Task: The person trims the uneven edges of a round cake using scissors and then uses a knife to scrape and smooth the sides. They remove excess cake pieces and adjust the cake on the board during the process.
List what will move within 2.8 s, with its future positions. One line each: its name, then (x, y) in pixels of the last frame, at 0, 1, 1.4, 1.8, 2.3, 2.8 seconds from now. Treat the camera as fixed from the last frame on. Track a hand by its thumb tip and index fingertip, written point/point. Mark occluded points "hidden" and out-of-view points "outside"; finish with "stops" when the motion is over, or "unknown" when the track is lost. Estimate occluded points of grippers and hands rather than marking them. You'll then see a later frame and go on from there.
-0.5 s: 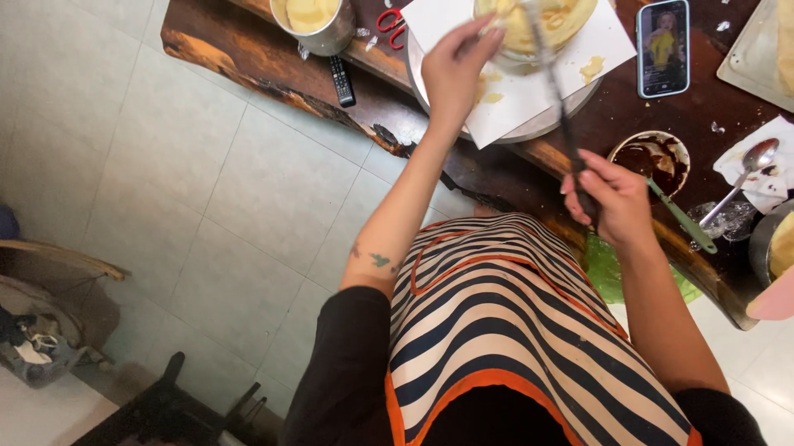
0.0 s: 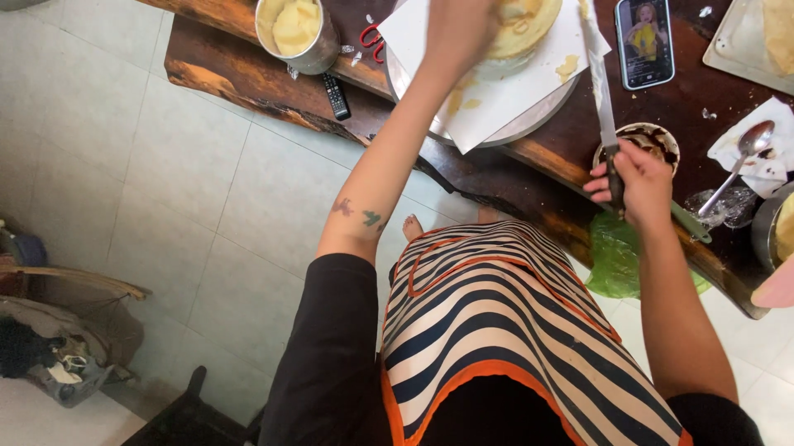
long knife with dark handle: (604, 109) (556, 158) (539, 156) (538, 167) (518, 177) (513, 188)
round layered sponge cake: (519, 25) (488, 48) (471, 55) stops
square white cake board: (499, 82) (484, 80) (476, 84) (469, 83) stops
round metal cake turntable: (525, 120) (484, 136) (499, 133) (540, 111) stops
bunch of yellow cake scraps: (462, 97) (462, 97) (472, 124) (480, 122) (471, 127) (448, 141)
left hand: (478, 11)/(478, 4) (425, 115)/(427, 87) (468, 117)/(454, 89) (495, 121)/(471, 92) (494, 116)/(470, 90) (480, 123)/(460, 101)
right hand: (621, 154)/(610, 137) (581, 193)/(569, 179) (561, 190)/(550, 178) (556, 197)/(546, 185) (540, 208)/(530, 192) (543, 225)/(530, 208)

